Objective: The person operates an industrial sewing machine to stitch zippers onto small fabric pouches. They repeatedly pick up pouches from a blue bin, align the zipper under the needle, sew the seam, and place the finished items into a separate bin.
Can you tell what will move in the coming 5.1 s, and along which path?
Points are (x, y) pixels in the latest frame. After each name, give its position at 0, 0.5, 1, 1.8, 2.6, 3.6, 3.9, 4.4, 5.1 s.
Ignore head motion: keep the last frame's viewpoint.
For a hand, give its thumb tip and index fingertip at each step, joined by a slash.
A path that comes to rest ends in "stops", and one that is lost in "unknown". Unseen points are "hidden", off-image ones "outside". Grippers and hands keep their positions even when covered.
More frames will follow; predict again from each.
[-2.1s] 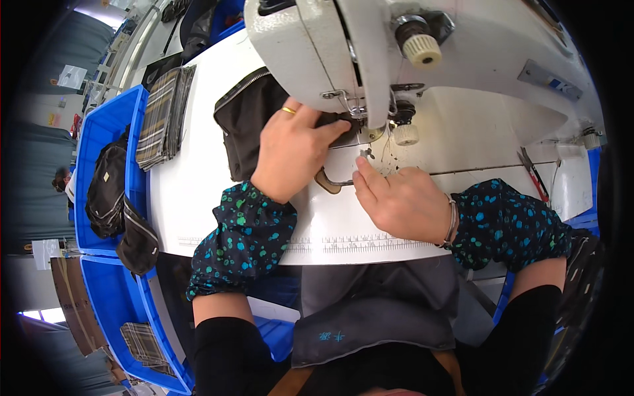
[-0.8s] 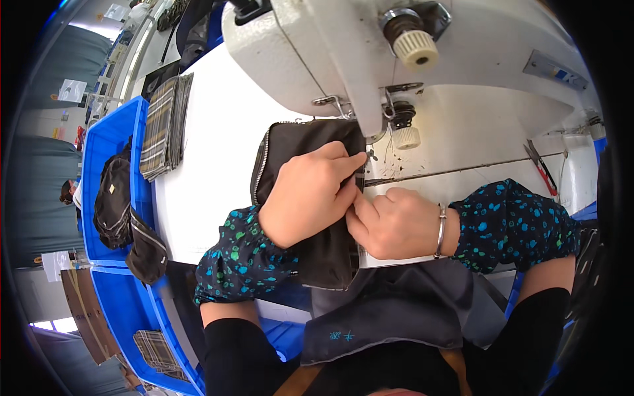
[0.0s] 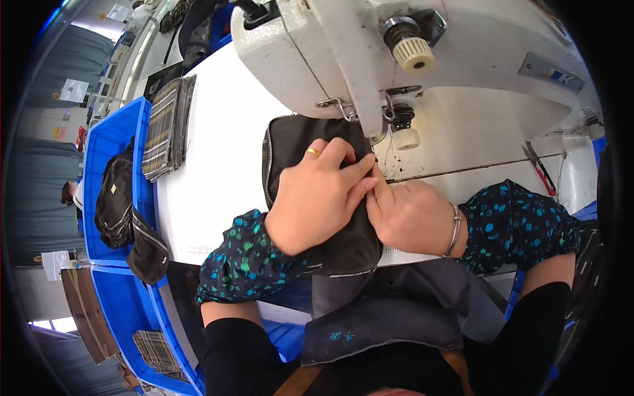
black zippered pouch with plaid lining: (322, 193) (319, 191) (314, 168) (315, 146) (313, 138) (307, 120) (307, 123) (306, 124) (284, 99)
left hand: (366, 183)/(363, 161) (349, 214)/(368, 190) (343, 180)/(363, 157) (340, 187)/(361, 166) (344, 191)/(363, 174) (343, 173)/(351, 158) (338, 176)/(354, 161) (343, 179)/(358, 162) (329, 137)/(346, 125)
right hand: (383, 211)/(381, 189) (387, 247)/(390, 229) (380, 212)/(382, 197) (384, 208)/(386, 200) (382, 202)/(382, 195) (382, 167)/(383, 163) (385, 172)/(384, 166) (390, 188)/(392, 188) (376, 182)/(381, 180)

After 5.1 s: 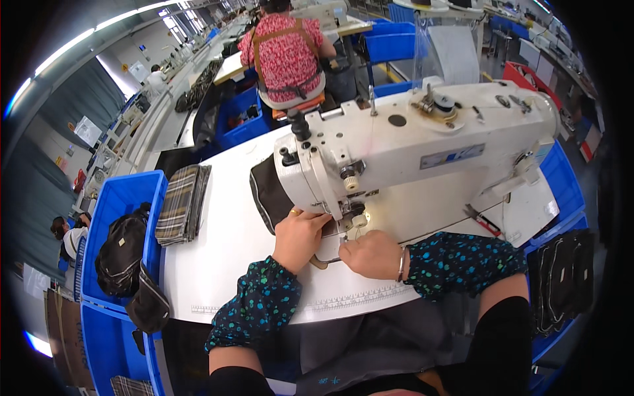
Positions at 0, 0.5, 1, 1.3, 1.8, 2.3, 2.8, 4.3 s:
black zippered pouch with plaid lining: (285, 196) (333, 264) (519, 294) (591, 261) (579, 266) stops
plaid fabric panel: (179, 204) (179, 204) (179, 204) (179, 204) (179, 204) (179, 204) (179, 204) (296, 252)
left hand: (316, 225)/(328, 216) (363, 314)/(376, 304) (344, 296)/(348, 291) (339, 278)/(340, 272) (338, 278)/(337, 273) (361, 282)/(362, 277) (204, 215)/(205, 213) (157, 261)/(152, 270)
right hand: (350, 257)/(355, 255) (350, 255)/(345, 237) (522, 283)/(531, 252) unknown

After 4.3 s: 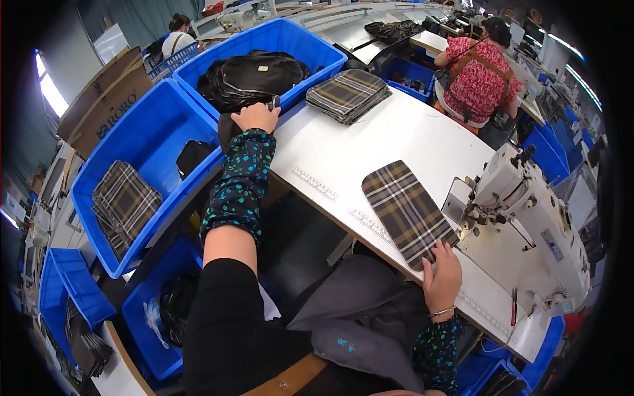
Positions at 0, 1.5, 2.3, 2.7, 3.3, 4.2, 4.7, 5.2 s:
plaid fabric panel: (408, 213) (414, 212) (414, 212) (414, 212) (414, 212) (430, 212) (432, 227) (419, 227)
black zippered pouch piece with label: (243, 125) (372, 259) (369, 323) (355, 332) (412, 192) (406, 207) (410, 213) (421, 210)
left hand: (277, 110)/(261, 113) (324, 257)/(329, 248) (372, 326)/(366, 327) (327, 322)/(336, 316) (327, 162)/(341, 151) (439, 216)/(417, 209) (436, 234)/(440, 224) (436, 214)/(437, 212)
right hand: (425, 261)/(434, 251) (407, 273)/(405, 254) (385, 332)/(384, 328) (390, 358)/(392, 351) (424, 273)/(427, 269) (427, 258)/(429, 253) (425, 275)/(430, 269) (436, 256)/(440, 237)

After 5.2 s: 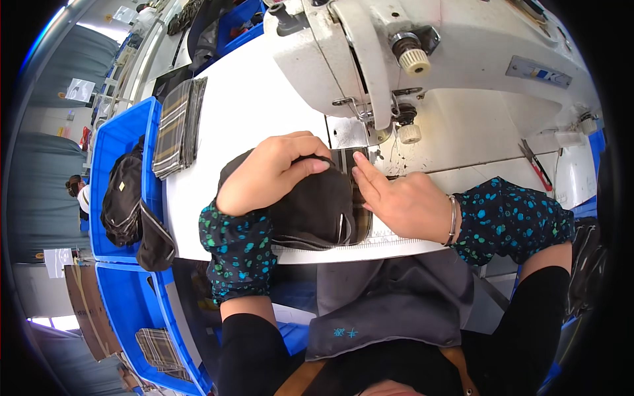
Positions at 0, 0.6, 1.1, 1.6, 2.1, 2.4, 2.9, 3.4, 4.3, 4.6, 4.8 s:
plaid fabric panel: (322, 196) (311, 202) (311, 203) (311, 199) (308, 200) (308, 196) (309, 180) stops
black zippered pouch piece with label: (289, 200) (298, 200) (297, 200) (298, 191) (297, 191) (299, 188) (302, 172) (303, 170) (305, 158) stops
left hand: (324, 169)/(325, 162) (352, 164)/(351, 151) (346, 160)/(343, 155) (351, 151)/(345, 148) (351, 151)/(342, 147) (351, 147)/(345, 143) (357, 127)/(351, 109) (356, 124)/(354, 112) (354, 192)/(366, 165) (362, 190)/(369, 170) (362, 189)/(373, 169)
right hand: (378, 198)/(364, 173) (374, 207)/(371, 195) (374, 209)/(372, 195) (375, 205)/(373, 188) (378, 204)/(377, 187) (378, 198)/(374, 181) (383, 183)/(377, 163) (382, 181)/(377, 163) (387, 215)/(383, 195) stops

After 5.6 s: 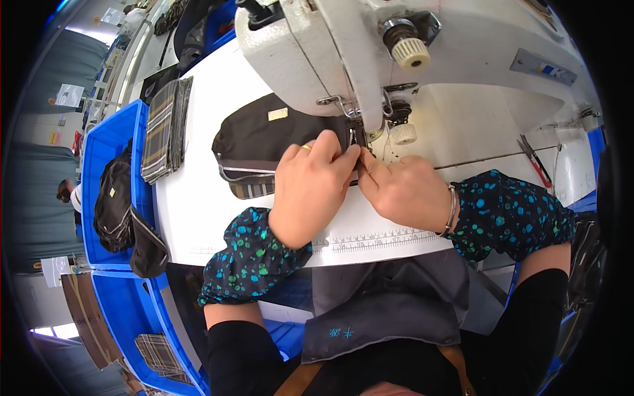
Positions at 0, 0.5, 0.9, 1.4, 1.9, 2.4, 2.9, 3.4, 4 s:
plaid fabric panel: (290, 163) (288, 163) (289, 162) (286, 157) (291, 162) (296, 173) (300, 184) (309, 201) (325, 200)
black zippered pouch piece with label: (287, 142) (283, 141) (287, 140) (281, 136) (281, 150) (283, 163) (284, 168) (296, 180) (304, 191)
left hand: (348, 168)/(353, 154) (348, 173)/(357, 153) (347, 177)/(360, 152) (346, 161)/(353, 134) (346, 159)/(356, 132) (342, 148)/(349, 135) (353, 170)/(356, 141) (360, 173)/(360, 141) (344, 147)/(344, 140)
right hand: (376, 187)/(373, 171) (377, 198)/(374, 182) (375, 197)/(372, 181) (369, 177)/(366, 163) (374, 171)/(366, 156) (368, 176)/(365, 162) (374, 178)/(370, 163) (382, 173)/(373, 157) (378, 166)/(384, 163)

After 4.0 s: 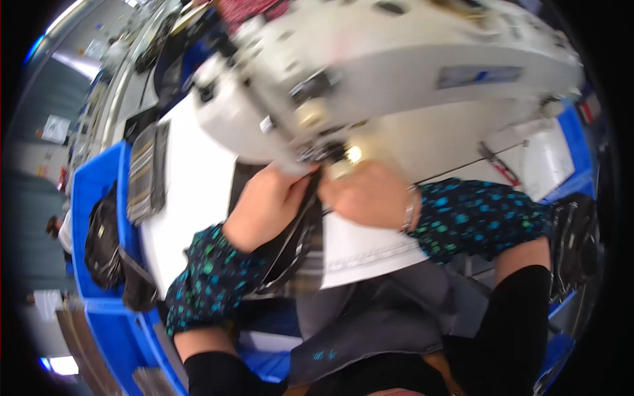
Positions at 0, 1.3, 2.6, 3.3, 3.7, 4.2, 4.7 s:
plaid fabric panel: (292, 233) (286, 227) (290, 216) (288, 205) (282, 185) (287, 193) (282, 192)
black zippered pouch piece with label: (272, 226) (269, 225) (276, 217) (278, 207) (272, 188) stops
left hand: (304, 182)/(304, 176) (297, 214)/(316, 193) (310, 224)/(326, 208) (309, 210)/(325, 193) (306, 182)/(317, 170) (295, 191)/(286, 180) (293, 194)/(305, 193)
right hand: (339, 195)/(344, 192) (336, 231)/(338, 224) (351, 256)/(344, 236) (346, 245)/(340, 222) (337, 213)/(334, 194) (321, 205)/(325, 198) (338, 218)/(338, 214)

